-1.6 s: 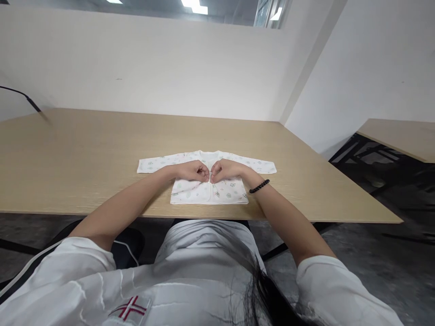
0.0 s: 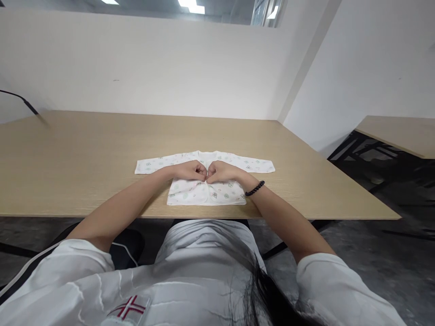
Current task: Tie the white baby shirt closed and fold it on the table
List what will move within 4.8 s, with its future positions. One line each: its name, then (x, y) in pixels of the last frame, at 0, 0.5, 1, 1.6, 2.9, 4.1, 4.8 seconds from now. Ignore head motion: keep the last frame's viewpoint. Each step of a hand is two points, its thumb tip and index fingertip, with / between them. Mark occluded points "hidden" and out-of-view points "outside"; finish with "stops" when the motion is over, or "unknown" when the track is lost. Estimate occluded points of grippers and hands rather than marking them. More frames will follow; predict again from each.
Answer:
white patterned baby shirt: (207, 179) (207, 178) (207, 177) (206, 120) hidden (209, 194) (209, 183)
right hand: (210, 184)/(214, 182) (210, 181)/(212, 178) (246, 160)/(247, 161) (270, 126)/(271, 122) (259, 168)/(258, 150) (249, 227)/(239, 193) (243, 178)/(245, 173)

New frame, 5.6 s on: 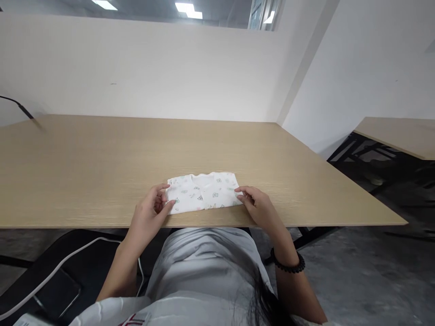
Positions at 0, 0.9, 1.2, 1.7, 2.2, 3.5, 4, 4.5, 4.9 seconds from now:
white patterned baby shirt: (204, 193) (203, 195) (203, 196) (202, 195) (203, 195) (200, 194) (206, 215) (210, 307) (216, 311)
left hand: (174, 201)/(170, 188) (176, 208)/(167, 193) (173, 201)/(167, 186) (168, 202)/(164, 199) (207, 213)/(192, 187) (166, 221)/(154, 186) (163, 231)/(175, 229) outside/(173, 317) (200, 310)/(206, 304)
right hand: (240, 196)/(235, 193) (240, 202)/(234, 197) (239, 203)/(232, 198) (239, 203)/(232, 198) (214, 203)/(221, 183) (229, 226)/(229, 188) (243, 227)/(237, 216) unknown

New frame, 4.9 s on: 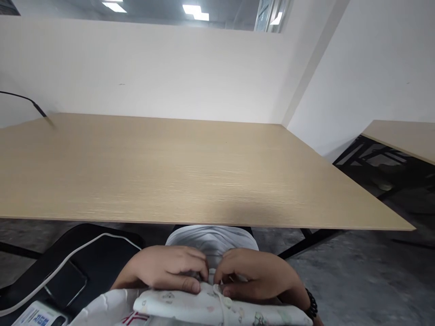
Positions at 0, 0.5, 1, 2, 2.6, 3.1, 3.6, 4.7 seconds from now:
white patterned baby shirt: (217, 305) (218, 283) (226, 278) (225, 261) (239, 267) (236, 263) (237, 277) (240, 280)
left hand: (202, 302)/(208, 298) (217, 248)/(205, 249) (212, 274)/(219, 268) (197, 232)/(194, 240) (238, 256)/(242, 259) (230, 256)/(232, 254) (225, 269)/(234, 264) (221, 307)/(224, 305)
right hand: (222, 299)/(212, 293) (225, 261)/(226, 266) (248, 229)/(243, 230) (285, 244)/(279, 251) (264, 212)/(261, 222) (271, 229)/(268, 238) (303, 312)/(284, 301) (255, 268)/(239, 260)

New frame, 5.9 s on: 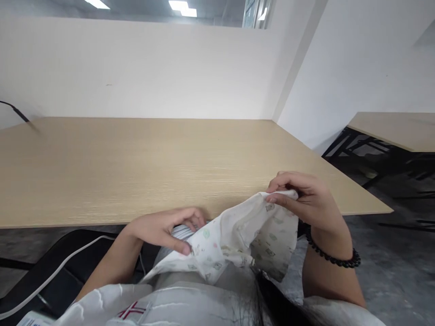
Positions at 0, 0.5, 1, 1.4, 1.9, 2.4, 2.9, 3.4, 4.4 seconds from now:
white patterned baby shirt: (232, 239) (213, 222) (210, 187) (209, 174) (208, 178) stops
left hand: (194, 255)/(204, 236) (170, 194)/(151, 210) unknown
right hand: (264, 199)/(268, 198) (264, 201)/(279, 214) unknown

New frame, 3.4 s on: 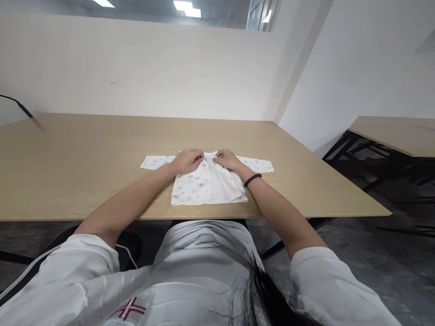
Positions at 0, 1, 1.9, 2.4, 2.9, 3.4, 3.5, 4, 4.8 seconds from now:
left hand: (202, 162)/(203, 163) (207, 162)/(206, 162) (206, 163)/(206, 163) (205, 163)/(207, 165) (206, 170)/(204, 172) (201, 170)/(202, 173) (202, 171)/(203, 173) (210, 173)/(204, 175) (207, 171)/(204, 175)
right hand: (215, 163)/(217, 161) (212, 162)/(211, 161) (210, 164)/(209, 164) (207, 165)/(213, 165) (212, 170)/(218, 171) (208, 174)/(215, 171) (211, 172)/(216, 171) (215, 173)/(216, 173) (210, 174)/(216, 173)

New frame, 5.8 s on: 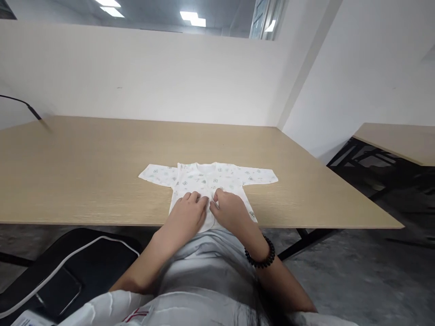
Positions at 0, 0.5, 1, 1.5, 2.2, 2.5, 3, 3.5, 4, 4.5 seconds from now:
left hand: (204, 208)/(208, 205) (210, 201)/(211, 207) (211, 202)/(212, 207) (208, 202)/(208, 207) (208, 206)/(205, 210) (207, 206)/(205, 210) (207, 207)/(205, 210) (205, 206)/(204, 209) (206, 205)/(206, 207) (157, 169)/(152, 163)
right hand: (214, 202)/(215, 203) (218, 202)/(217, 204) (217, 205)/(214, 208) (218, 201)/(217, 205) (216, 206)/(214, 208) (217, 206)/(213, 207) (214, 205)/(213, 209) (214, 204)/(213, 207) (213, 201)/(211, 204) (263, 172)/(259, 158)

